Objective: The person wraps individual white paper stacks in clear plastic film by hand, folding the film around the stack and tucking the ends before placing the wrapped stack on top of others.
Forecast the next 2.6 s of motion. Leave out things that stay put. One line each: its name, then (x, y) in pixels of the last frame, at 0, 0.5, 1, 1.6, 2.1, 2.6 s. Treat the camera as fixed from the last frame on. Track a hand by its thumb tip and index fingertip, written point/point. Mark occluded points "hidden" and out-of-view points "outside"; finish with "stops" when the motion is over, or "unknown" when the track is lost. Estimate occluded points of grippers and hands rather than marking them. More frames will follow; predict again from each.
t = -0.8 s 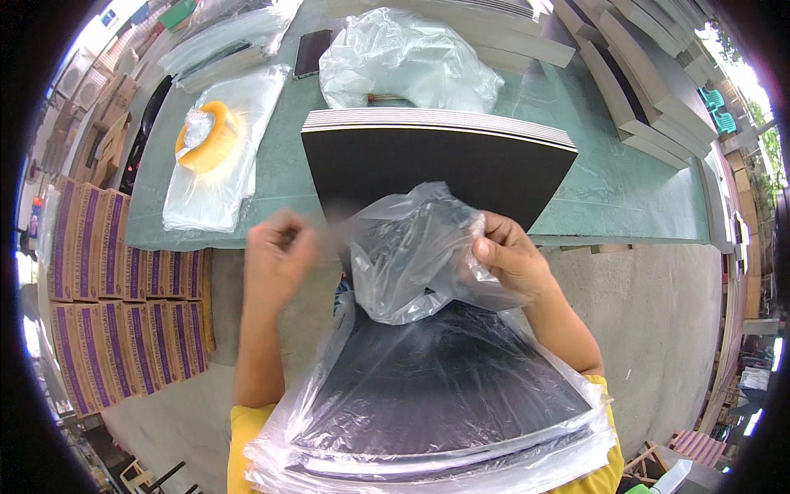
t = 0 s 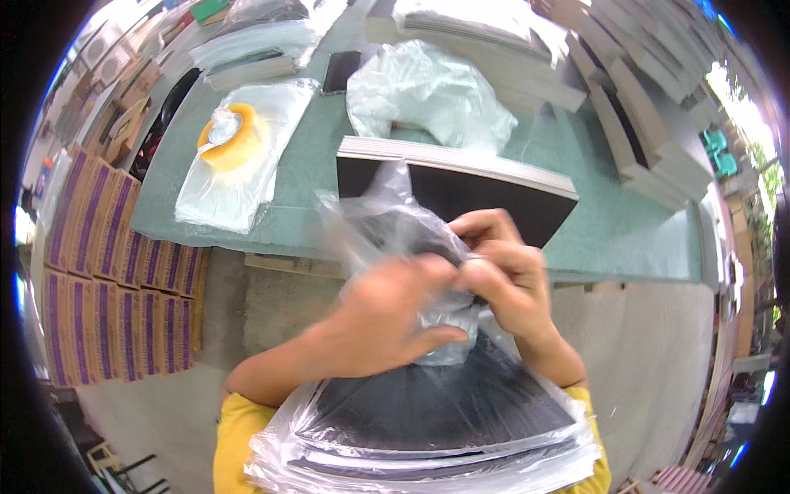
clear plastic bag: (401, 253) (398, 311) (458, 303) (471, 254) (405, 356) (482, 295)
left hand: (431, 310)/(417, 283) (412, 239)/(419, 260) (390, 369)/(381, 351) (362, 328)/(362, 322) (294, 424)/(286, 395) (353, 363)/(346, 358)
right hand: (478, 278)/(473, 269) (438, 357)/(423, 338) (496, 319)/(483, 293) (610, 206)/(620, 194) (515, 350)/(507, 338) (606, 254)/(612, 250)

